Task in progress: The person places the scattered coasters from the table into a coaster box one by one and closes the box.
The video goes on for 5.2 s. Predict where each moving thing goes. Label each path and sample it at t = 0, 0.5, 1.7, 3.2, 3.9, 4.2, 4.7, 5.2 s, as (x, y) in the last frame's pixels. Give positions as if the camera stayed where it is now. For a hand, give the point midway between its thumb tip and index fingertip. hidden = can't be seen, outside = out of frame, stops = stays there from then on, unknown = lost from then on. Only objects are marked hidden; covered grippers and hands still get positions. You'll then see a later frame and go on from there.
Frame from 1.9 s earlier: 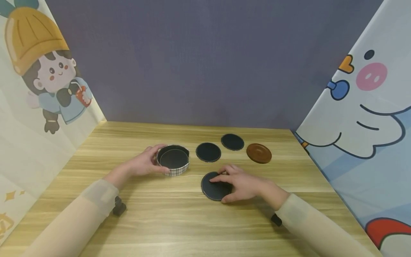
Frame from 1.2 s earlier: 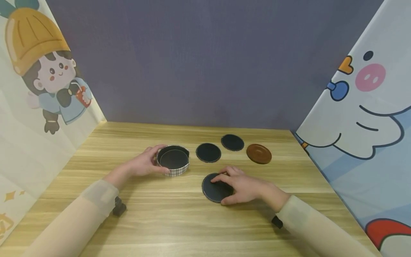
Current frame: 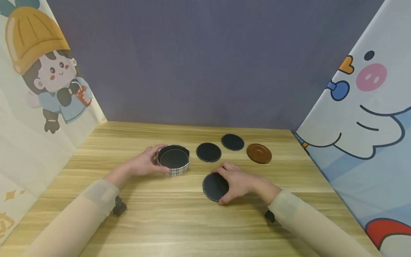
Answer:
black round coaster: (216, 187) (216, 188) (213, 178) (184, 157) (173, 156) stops
right hand: (217, 189) (217, 189) (213, 178) (182, 159) (172, 157) (171, 157) stops

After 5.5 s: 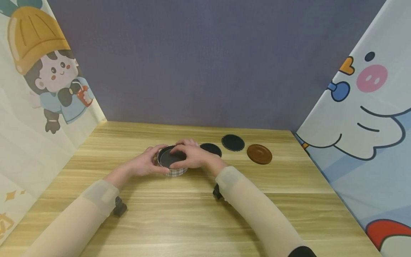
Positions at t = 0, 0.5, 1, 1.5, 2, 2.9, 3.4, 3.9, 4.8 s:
black round coaster: (211, 150) (211, 150) (208, 152) (208, 153) (212, 164) (216, 180) (215, 180) (216, 180) (214, 168)
right hand: (172, 160) (187, 151) (203, 151) (207, 154) (211, 166) (216, 183) (215, 181) (214, 182) (210, 170)

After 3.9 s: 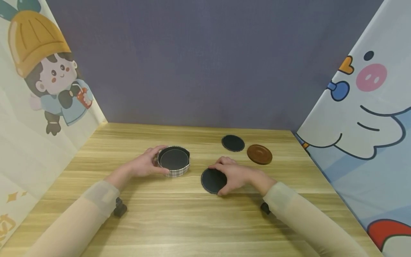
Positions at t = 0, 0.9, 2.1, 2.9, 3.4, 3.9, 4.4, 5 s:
black round coaster: (214, 181) (211, 168) (188, 153) (176, 155) (171, 157) stops
right hand: (214, 182) (210, 171) (187, 154) (175, 155) (171, 158) stops

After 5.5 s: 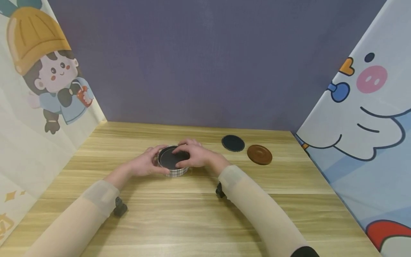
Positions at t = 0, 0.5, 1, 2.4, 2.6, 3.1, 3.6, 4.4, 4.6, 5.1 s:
black round coaster: (233, 143) (233, 143) (233, 143) (232, 143) (231, 144) (227, 151) (223, 162) (218, 179) stops
right hand: (175, 160) (187, 158) (205, 160) (231, 143) (231, 145) (226, 154) (223, 167) (218, 186) (217, 187) (219, 179)

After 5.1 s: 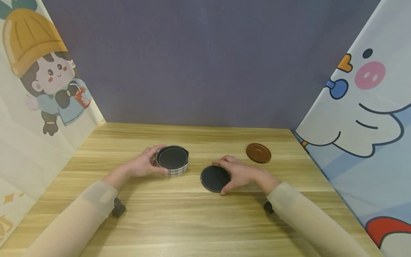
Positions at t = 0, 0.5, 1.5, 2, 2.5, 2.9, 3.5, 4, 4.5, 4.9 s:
black round coaster: (215, 178) (215, 179) (215, 174) (211, 167) (205, 162) (198, 157) (182, 155) (174, 156) (170, 158) (170, 158)
right hand: (217, 178) (214, 181) (214, 177) (210, 172) (204, 166) (196, 160) (181, 157) (174, 159) (170, 160) (169, 160)

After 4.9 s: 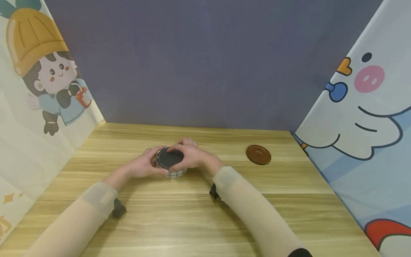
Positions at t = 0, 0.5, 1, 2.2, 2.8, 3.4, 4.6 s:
right hand: (169, 161) (170, 163) (170, 162) (217, 169) (247, 160) (257, 157) (252, 162)

